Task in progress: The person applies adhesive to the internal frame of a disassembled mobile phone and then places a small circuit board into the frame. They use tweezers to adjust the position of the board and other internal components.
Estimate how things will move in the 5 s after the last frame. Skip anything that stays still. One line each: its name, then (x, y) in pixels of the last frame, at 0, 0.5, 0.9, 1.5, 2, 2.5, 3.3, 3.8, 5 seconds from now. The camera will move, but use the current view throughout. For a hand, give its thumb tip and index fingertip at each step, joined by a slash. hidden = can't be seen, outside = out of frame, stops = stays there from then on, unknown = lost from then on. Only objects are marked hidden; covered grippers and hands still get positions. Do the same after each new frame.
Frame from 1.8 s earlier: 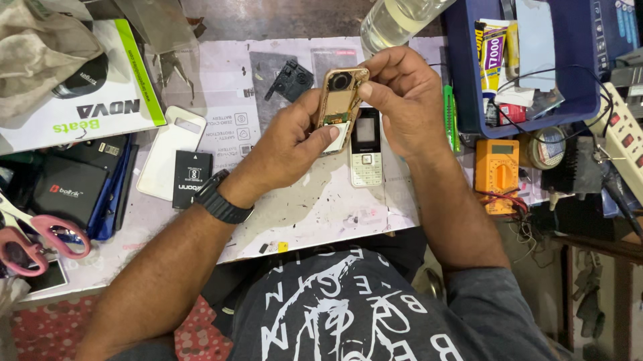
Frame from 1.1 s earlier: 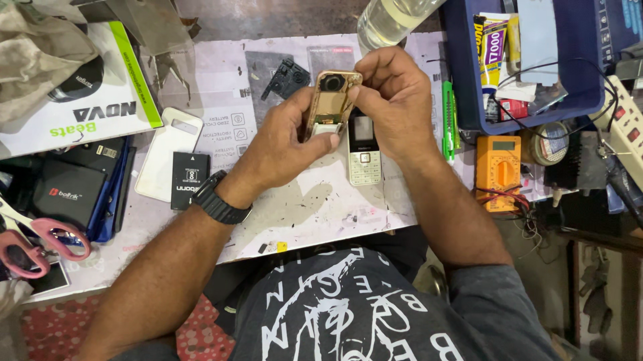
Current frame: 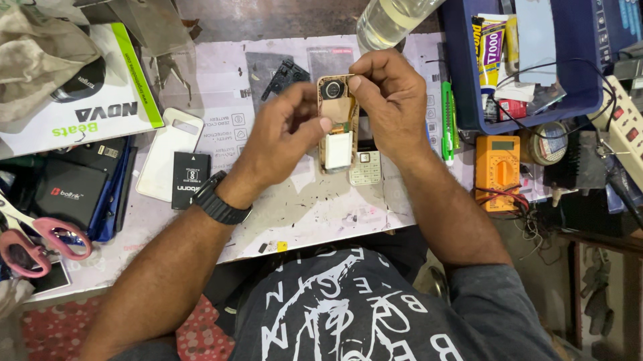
gold phone internal frame: (338, 122) (319, 139) (313, 126) (310, 109) (316, 108) (319, 108) (323, 121) (321, 128) (312, 138)
left hand: (327, 124)/(330, 97) (313, 108)/(317, 99) (303, 94)/(304, 85) (309, 101)/(308, 89) (312, 105)/(314, 81) (313, 106)/(311, 79) (313, 114)/(322, 89) (316, 118)/(324, 99) (325, 119)/(318, 96)
right hand: (352, 80)/(355, 70) (330, 102)/(334, 95) (329, 115)/(338, 84) (330, 109)/(347, 94) (325, 96)/(338, 85) (334, 97)/(341, 72) (342, 89)/(342, 60) (339, 97)/(345, 88) (326, 106)/(332, 98)

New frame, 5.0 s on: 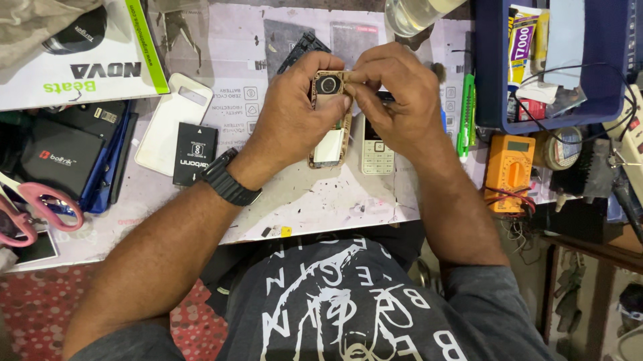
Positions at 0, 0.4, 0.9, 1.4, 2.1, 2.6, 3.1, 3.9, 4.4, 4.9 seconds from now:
metal tweezers: hidden (421, 89) (420, 98) (505, 110) (404, 113) (405, 112) (406, 111) (404, 115) (404, 119) (404, 121)
left hand: (347, 98)/(342, 73) (344, 102)/(343, 78) (344, 105)/(342, 85) (344, 103)/(340, 85) (343, 104)/(340, 83) (343, 104)/(341, 84) (342, 103)/(341, 86) (340, 101)/(342, 84) (338, 105)/(343, 88) (333, 101)/(341, 92)
right hand: (350, 85)/(360, 77) (468, 49)/(478, 42) (428, 125)/(438, 107) (447, 121)/(454, 109) (372, 102)/(380, 97) (373, 99)/(382, 96) (370, 104)/(383, 97) (370, 107)/(384, 99) (369, 106)/(383, 101) (366, 109)/(380, 104)

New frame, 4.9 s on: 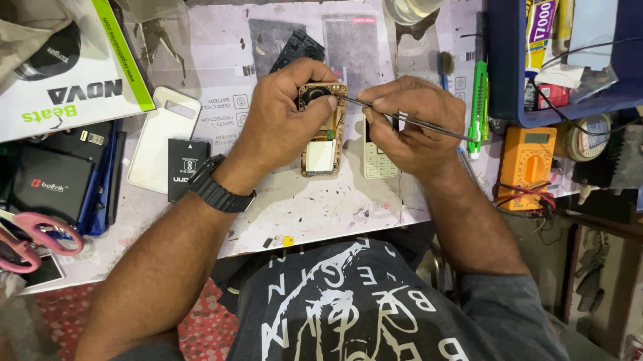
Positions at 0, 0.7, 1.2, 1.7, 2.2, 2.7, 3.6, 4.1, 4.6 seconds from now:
metal tweezers: (410, 119) (406, 120) (411, 127) (404, 124) (405, 125) (406, 125) (400, 133) (404, 127) (403, 125)
right hand: (367, 107)/(381, 104) (365, 110)/(382, 105) (370, 118)/(390, 107) (365, 114)/(382, 107) (365, 113)/(383, 108) (363, 111)/(382, 108) (361, 118)/(375, 116) (363, 116)/(382, 110) (360, 112)/(382, 110)

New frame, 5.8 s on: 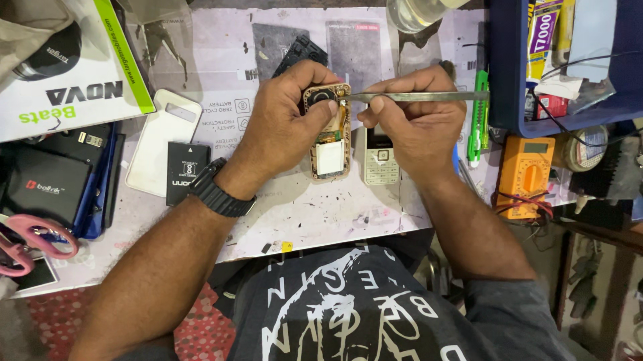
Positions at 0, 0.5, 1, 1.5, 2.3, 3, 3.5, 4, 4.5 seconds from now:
metal tweezers: (417, 96) (428, 97) (424, 99) (424, 102) (377, 176) (384, 171) (413, 135) (418, 130) (409, 132)
left hand: (332, 104)/(338, 87) (333, 105)/(337, 90) (326, 107)/(335, 90) (326, 107)/(336, 91) (338, 116)/(339, 91) (338, 118)/(339, 92) (344, 124)/(340, 95) (342, 115)/(339, 92) (340, 118)/(338, 98)
right hand: (381, 97)/(397, 88) (389, 99)/(412, 89) (388, 102)/(410, 90) (389, 104)/(409, 92) (355, 160)/(366, 162) (355, 153)/(370, 154) (374, 119)/(396, 115) (379, 122)/(404, 112) (371, 119)/(392, 114)

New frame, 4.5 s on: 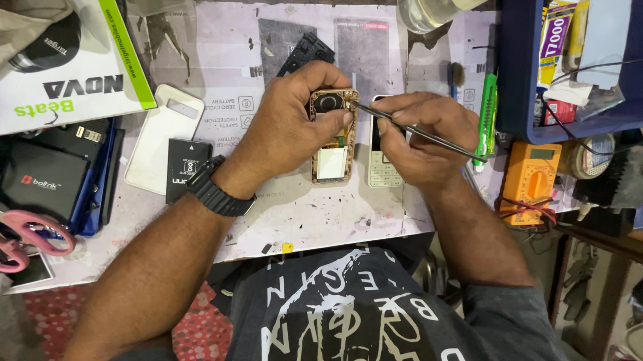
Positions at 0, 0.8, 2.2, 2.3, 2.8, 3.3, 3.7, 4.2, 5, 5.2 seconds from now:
metal tweezers: (420, 132) (419, 136) (417, 136) (418, 137) (416, 142) (414, 146) (412, 149) (405, 156) (413, 141) (410, 144)
left hand: (349, 116)/(347, 94) (342, 112)/(349, 87) (336, 107)/(347, 89) (330, 106)/(347, 88) (346, 113)/(348, 88) (342, 108)/(347, 88) (328, 106)/(346, 93) (329, 105)/(347, 95) (336, 109)/(345, 92) (337, 108)/(344, 93)
right hand: (381, 118)/(403, 113) (380, 121)/(403, 116) (378, 118)/(401, 117) (378, 118)/(401, 117) (374, 122)/(396, 122) (372, 122)/(398, 124) (372, 125)/(396, 130) (369, 132)/(391, 135) (368, 127)/(377, 120) (367, 128)/(377, 123)

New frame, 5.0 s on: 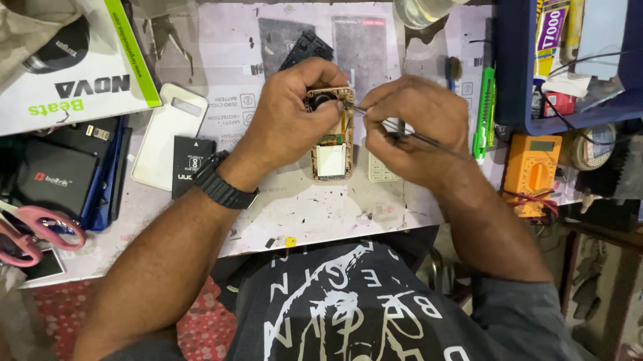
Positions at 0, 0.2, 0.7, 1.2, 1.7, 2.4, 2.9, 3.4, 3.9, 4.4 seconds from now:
left hand: (336, 104)/(345, 88) (337, 104)/(344, 89) (344, 96)/(350, 91) (339, 96)/(349, 92) (339, 98)/(348, 93) (345, 114)/(348, 93) stops

